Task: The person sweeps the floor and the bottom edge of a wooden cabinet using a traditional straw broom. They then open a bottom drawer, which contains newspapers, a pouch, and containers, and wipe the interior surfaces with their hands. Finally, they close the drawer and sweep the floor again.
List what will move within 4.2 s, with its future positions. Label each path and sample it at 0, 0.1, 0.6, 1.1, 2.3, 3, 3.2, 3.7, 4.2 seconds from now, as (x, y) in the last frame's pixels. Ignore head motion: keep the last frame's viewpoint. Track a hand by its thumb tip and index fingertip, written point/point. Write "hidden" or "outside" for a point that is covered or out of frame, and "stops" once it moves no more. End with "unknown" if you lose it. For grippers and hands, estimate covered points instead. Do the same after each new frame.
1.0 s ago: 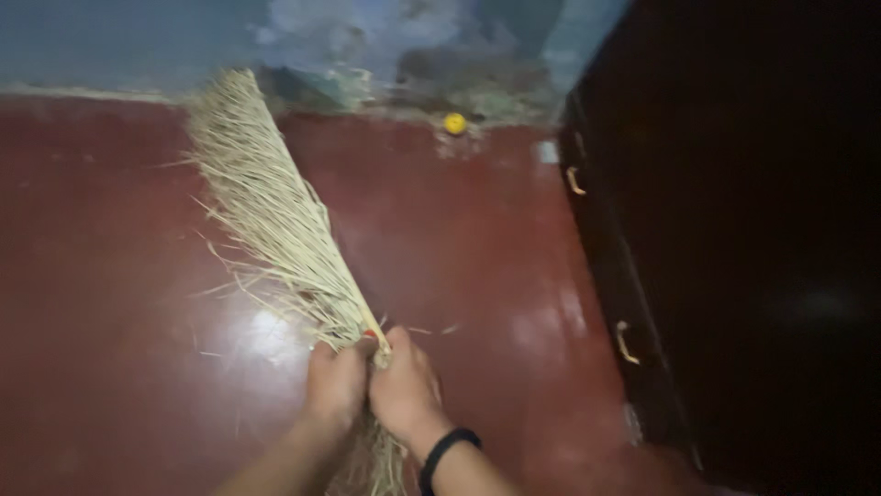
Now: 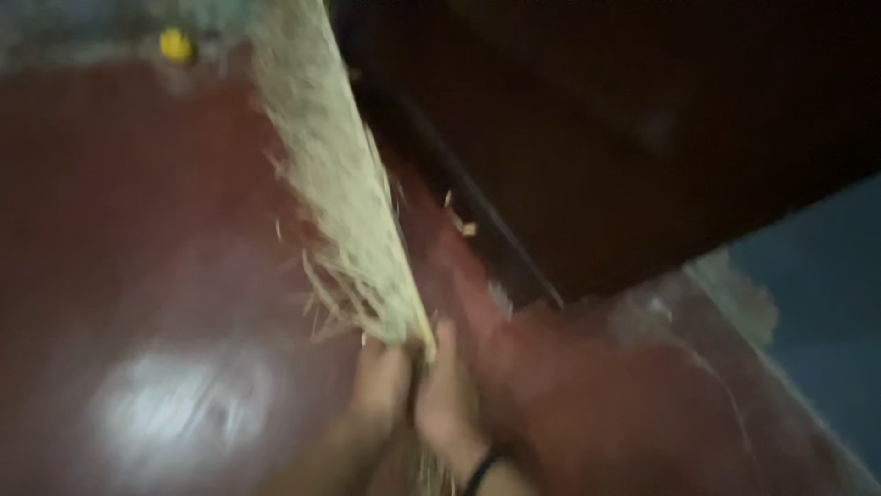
straw broom: (361, 227) (368, 227) (342, 253) (307, 263) (202, 293) (221, 299) (175, 295) (211, 287) (127, 302)
left hand: (422, 329)/(421, 314) (427, 333)/(428, 323) (380, 332)/(395, 345) (332, 362)/(346, 359) (225, 370)/(255, 374) (188, 345)/(229, 339) (196, 333)/(225, 350) (211, 340)/(280, 351) (180, 345)/(237, 345)
right hand: (422, 341)/(427, 326) (433, 337)/(429, 333) (373, 361)/(384, 346) (339, 355)/(330, 362) (219, 383)/(244, 366) (238, 344)/(221, 358) (205, 374)/(198, 380) (250, 372)/(289, 354) (213, 386)/(207, 384)

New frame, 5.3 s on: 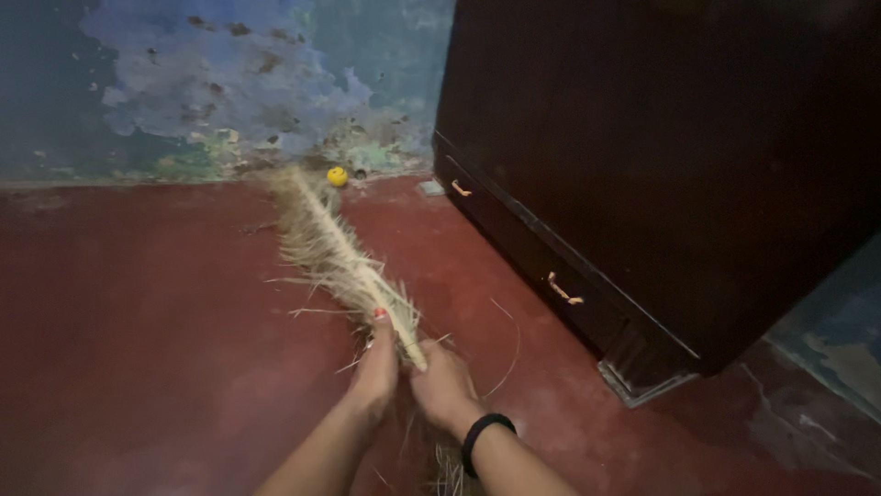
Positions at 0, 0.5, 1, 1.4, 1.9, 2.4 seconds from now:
straw broom: (365, 287) (370, 291) (337, 262) (380, 279) (354, 255) (394, 266)
left hand: (378, 314)/(410, 333) (372, 312)/(407, 327) (339, 288)/(366, 296) (352, 274)/(395, 290) (356, 294)/(393, 315) (394, 295)/(414, 327)
right hand: (417, 364)/(413, 352) (381, 343)/(373, 352) (354, 317)/(352, 323) (364, 313)/(353, 324) (380, 316)/(378, 322) (423, 312)/(408, 316)

